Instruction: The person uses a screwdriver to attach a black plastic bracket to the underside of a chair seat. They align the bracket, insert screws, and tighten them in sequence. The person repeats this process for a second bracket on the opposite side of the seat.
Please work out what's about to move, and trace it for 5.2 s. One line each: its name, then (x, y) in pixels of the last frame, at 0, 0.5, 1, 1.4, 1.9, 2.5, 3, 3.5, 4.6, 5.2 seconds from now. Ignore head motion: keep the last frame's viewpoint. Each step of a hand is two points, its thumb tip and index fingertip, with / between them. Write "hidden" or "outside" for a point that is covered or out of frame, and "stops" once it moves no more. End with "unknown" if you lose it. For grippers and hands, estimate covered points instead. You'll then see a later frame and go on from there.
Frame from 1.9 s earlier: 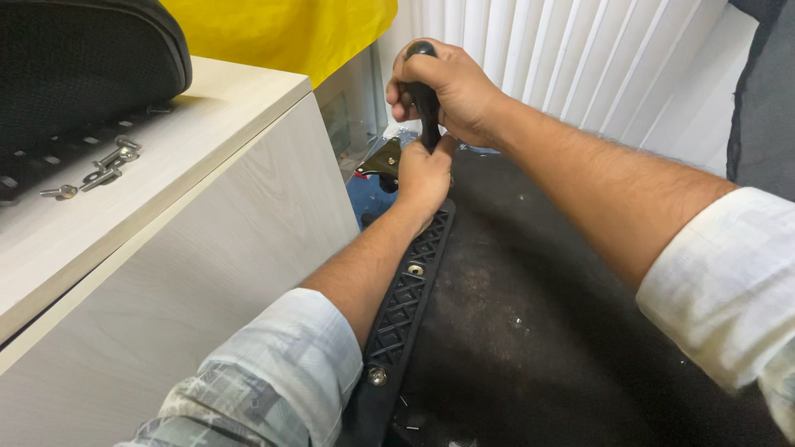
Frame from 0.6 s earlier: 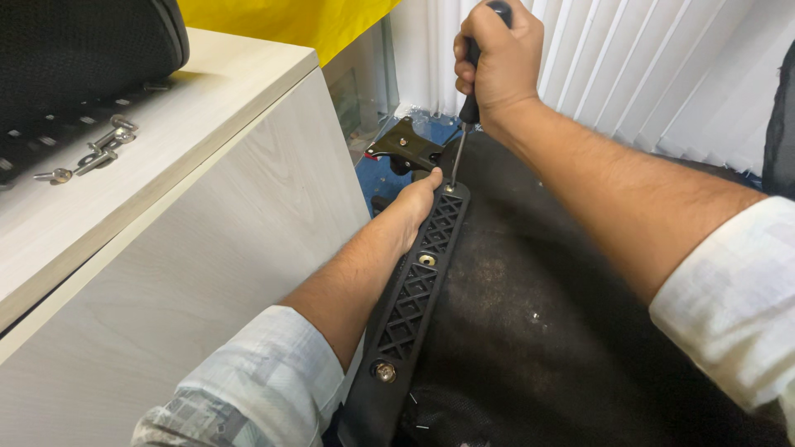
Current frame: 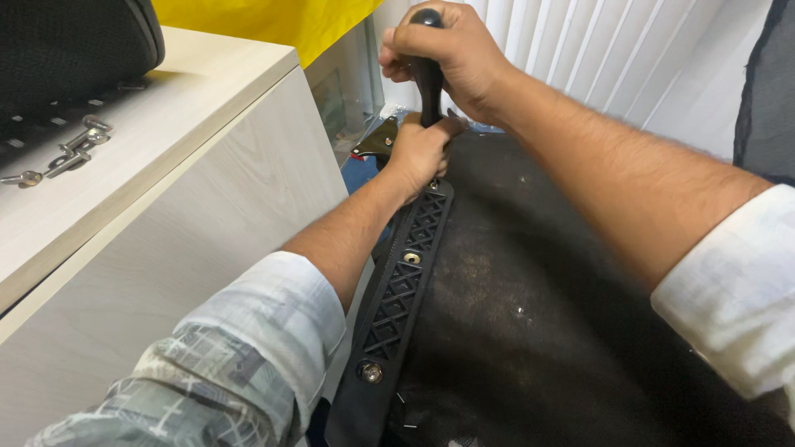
black-handled screwdriver: (430, 106) (447, 108) (450, 103) (453, 106) (456, 103) (440, 101) (451, 105) (445, 108) (433, 200) (433, 201)
left hand: (465, 121)/(458, 138) (468, 140)/(466, 127) (471, 113)/(475, 124) (480, 137)/(479, 137) (417, 179)/(439, 205) (421, 178)/(440, 203) (424, 179)/(443, 207) (420, 182)/(424, 215) (106, 160)/(98, 153) (151, 142)/(145, 140)
right hand: (396, 37)/(396, 48) (440, 14)/(450, 41) (435, 16)/(439, 44) (445, 20)/(451, 50) (448, 14)/(455, 42) (407, 21)/(423, 45) (433, 27)/(445, 54) (412, 21)/(431, 50) (373, 206)/(393, 208) (376, 208)/(397, 210)

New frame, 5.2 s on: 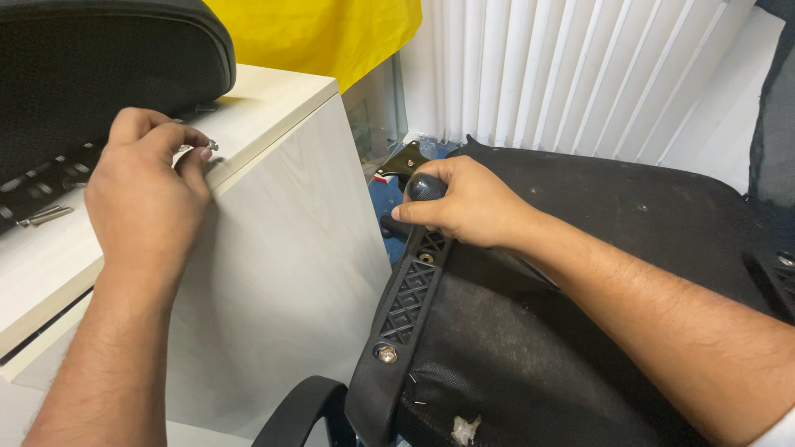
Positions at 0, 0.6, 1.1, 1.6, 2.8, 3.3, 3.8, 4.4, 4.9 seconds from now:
black-handled screwdriver: (450, 209) (441, 213) (438, 220) (434, 227) (399, 242) (388, 253) (388, 250) (510, 228) (525, 241)
long silver screw: (51, 216) hidden hidden hidden (59, 213) (65, 217) (62, 197) (372, 238) (412, 259)
left hand: (204, 153)/(199, 151) (129, 187)/(123, 186) (158, 195)/(142, 201) (159, 178)/(142, 179) (41, 223)/(44, 230) (49, 223)/(49, 222) (54, 214)/(48, 210) (366, 232)/(378, 227) (408, 247)/(404, 250)
right hand: (397, 214)/(416, 217) (389, 226)/(407, 227) (387, 232)/(402, 232) (385, 241)/(400, 239) (364, 274)/(385, 262) (357, 289)/(377, 280) (356, 284)/(374, 274) (431, 196)/(444, 199) (437, 213)/(449, 213)

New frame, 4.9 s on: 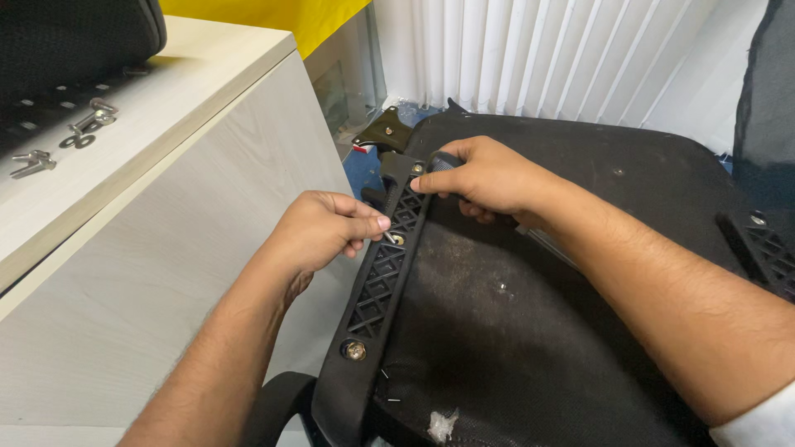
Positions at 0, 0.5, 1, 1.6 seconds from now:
black-handled screwdriver: (509, 216) (503, 208) (458, 146) (428, 147)
long silver screw: (389, 237) (403, 232) (398, 226) (392, 219)
left hand: (386, 224)/(383, 227) (403, 236)/(400, 233) (397, 235)/(391, 226) (396, 223)/(388, 211)
right hand: (417, 186)/(430, 187) (414, 165)/(434, 168) (425, 40)/(418, 63) (401, 90)/(413, 72)

